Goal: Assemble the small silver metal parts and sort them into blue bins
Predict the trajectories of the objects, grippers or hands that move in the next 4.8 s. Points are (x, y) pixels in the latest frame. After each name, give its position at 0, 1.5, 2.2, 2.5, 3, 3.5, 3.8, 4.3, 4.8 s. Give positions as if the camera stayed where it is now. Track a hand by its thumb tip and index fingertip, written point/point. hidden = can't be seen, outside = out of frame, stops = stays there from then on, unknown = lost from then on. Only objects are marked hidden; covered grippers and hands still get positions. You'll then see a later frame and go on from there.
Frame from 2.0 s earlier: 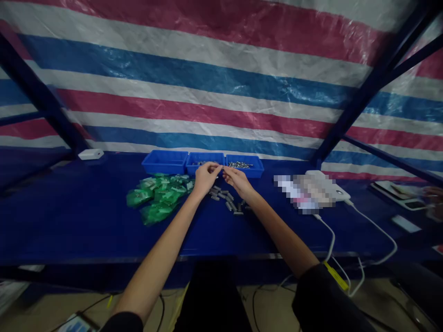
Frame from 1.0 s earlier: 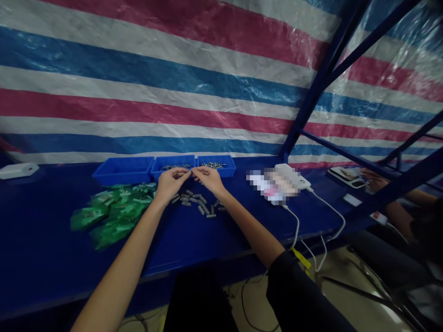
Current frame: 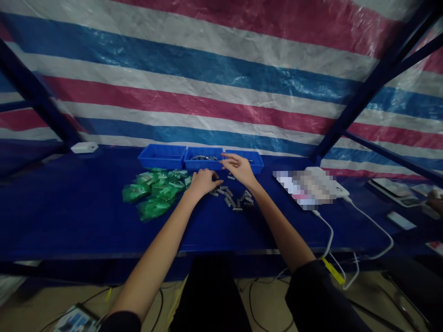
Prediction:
small silver metal part: hidden (230, 162) (220, 152) hidden hidden hidden hidden hidden hidden
small silver metal part: hidden hidden hidden hidden (220, 164) (217, 162) (230, 160) hidden hidden
left hand: (223, 182)/(218, 181) (239, 175)/(233, 182) (245, 199)/(245, 193) (243, 192)/(237, 193) (219, 160)/(220, 170) (215, 159)/(218, 171) (232, 176)/(228, 177) (229, 183)/(226, 182) (224, 166)/(217, 161)
right hand: (223, 163)/(220, 156) (228, 158)/(229, 161) (222, 161)/(222, 151) (229, 158)/(226, 158) (226, 161)/(223, 167) (218, 165)/(217, 164) (229, 159)/(230, 161) (221, 163)/(220, 151) (224, 165)/(220, 168)

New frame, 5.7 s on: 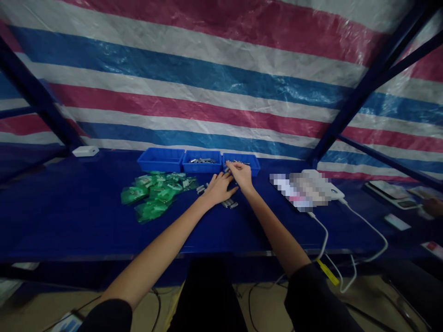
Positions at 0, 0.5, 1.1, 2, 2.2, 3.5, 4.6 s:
left hand: (237, 188)/(238, 180) (234, 185)/(234, 178) (230, 185)/(228, 185) (219, 162)/(219, 164) (221, 163)/(219, 168) (227, 184)/(222, 186) (214, 161)/(214, 162)
right hand: (227, 162)/(226, 168) (222, 164)/(221, 163) (219, 163)/(216, 159) (220, 164)/(218, 166) (222, 163)/(220, 167) (219, 173)/(216, 171) (216, 171)/(216, 168)

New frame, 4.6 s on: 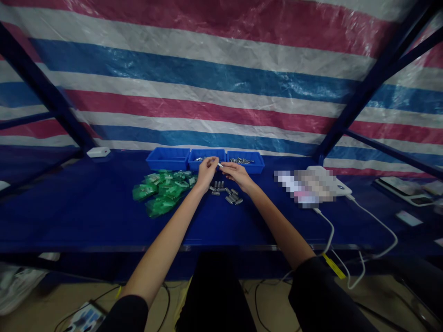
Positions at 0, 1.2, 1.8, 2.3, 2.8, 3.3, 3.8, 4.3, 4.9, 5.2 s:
small silver metal part: hidden hidden hidden (224, 179) (222, 169) (221, 164) (225, 166) (225, 168) (225, 168) hidden
left hand: (218, 159)/(219, 160) (239, 187)/(234, 184) (227, 188)/(226, 187) (225, 182)/(226, 176) (224, 173)/(223, 167) (221, 162)/(219, 160) (225, 173)/(220, 176) (229, 186)/(223, 184) (223, 187)/(225, 182) (224, 187)/(225, 186)
right hand: (221, 168)/(220, 165) (228, 162)/(227, 163) (226, 162)/(224, 155) (226, 166)/(223, 166) (224, 166)/(222, 169) (221, 167)/(221, 165) (227, 163)/(226, 164) (226, 164)/(225, 165) (225, 167)/(225, 167) (222, 164)/(221, 156)

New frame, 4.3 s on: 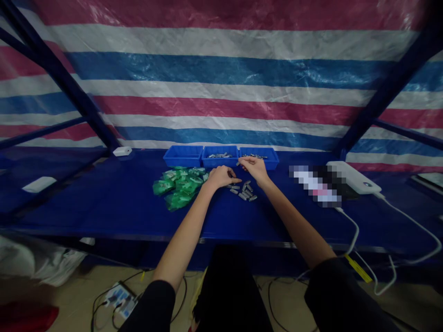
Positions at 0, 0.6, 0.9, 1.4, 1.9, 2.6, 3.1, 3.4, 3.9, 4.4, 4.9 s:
small silver metal part: hidden hidden hidden hidden hidden hidden hidden hidden (242, 180) (237, 166) (235, 160)
left hand: (242, 182)/(236, 180) (236, 183)/(238, 178) (237, 183)/(238, 181) (236, 165)/(233, 158) (232, 157)/(229, 157) (250, 186)/(245, 185) (240, 182)/(241, 183) (244, 182)/(241, 178) (242, 183)/(242, 181) (239, 169)/(237, 165) (235, 160)/(234, 159)
right hand: (239, 160)/(238, 161) (238, 163)/(238, 162) (235, 160)/(234, 152) (236, 162)/(235, 165) (235, 160)/(234, 159) (237, 158)/(236, 150) (240, 163)/(236, 162) (240, 170)/(237, 170) (244, 174)/(241, 175) (235, 165)/(235, 170) (236, 160)/(234, 163)

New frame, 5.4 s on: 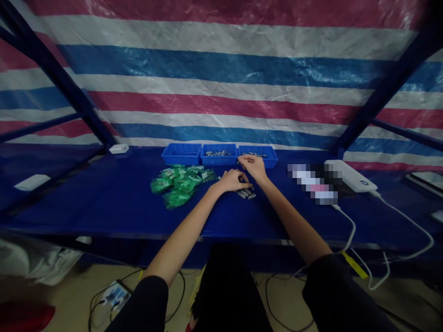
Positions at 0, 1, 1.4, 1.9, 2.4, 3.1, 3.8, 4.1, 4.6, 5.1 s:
small silver metal part: hidden hidden hidden hidden hidden (235, 166) (231, 155) (230, 161) (237, 160) (226, 147)
left hand: (254, 186)/(246, 183) (235, 156)/(234, 160) (233, 151)/(233, 154) (251, 186)/(241, 182) (240, 182)/(237, 179) (237, 168)/(234, 169) (231, 154)/(229, 155) (227, 162)/(227, 163) (219, 182)/(226, 179) (231, 176)/(232, 176)
right hand: (239, 158)/(238, 159) (236, 158)/(228, 164) (235, 155)/(232, 159) (238, 155)/(238, 156) (237, 153)/(236, 146) (237, 158)/(234, 157) (230, 163)/(229, 161) (235, 159)/(232, 160) (238, 157)/(237, 158) (233, 156)/(231, 146)

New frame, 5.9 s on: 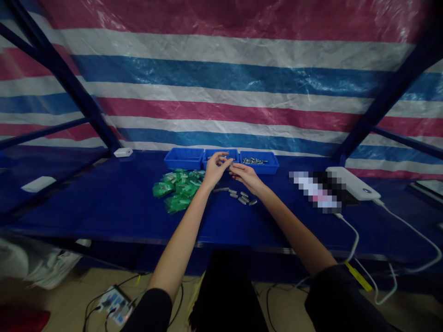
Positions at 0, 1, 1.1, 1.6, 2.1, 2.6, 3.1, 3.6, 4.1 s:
small silver metal part: hidden (229, 186) (232, 184) (232, 178) (232, 166) (235, 166) (240, 166) hidden hidden
small silver metal part: hidden hidden hidden hidden hidden hidden hidden (229, 185) (233, 163)
left hand: (231, 159)/(228, 154) (227, 186)/(232, 181) (230, 186)/(234, 181) (233, 180)/(234, 179) (233, 165)/(231, 174) (234, 166)/(234, 175) (231, 192)/(232, 186) (228, 188)/(232, 184) (233, 164)/(234, 159)
right hand: (231, 167)/(228, 164) (239, 182)/(241, 178) (241, 183)/(241, 179) (247, 182)/(244, 179) (234, 172)/(234, 165) (237, 164)/(237, 164) (240, 162)/(240, 164) (235, 162)/(235, 154) (234, 163)/(226, 166)

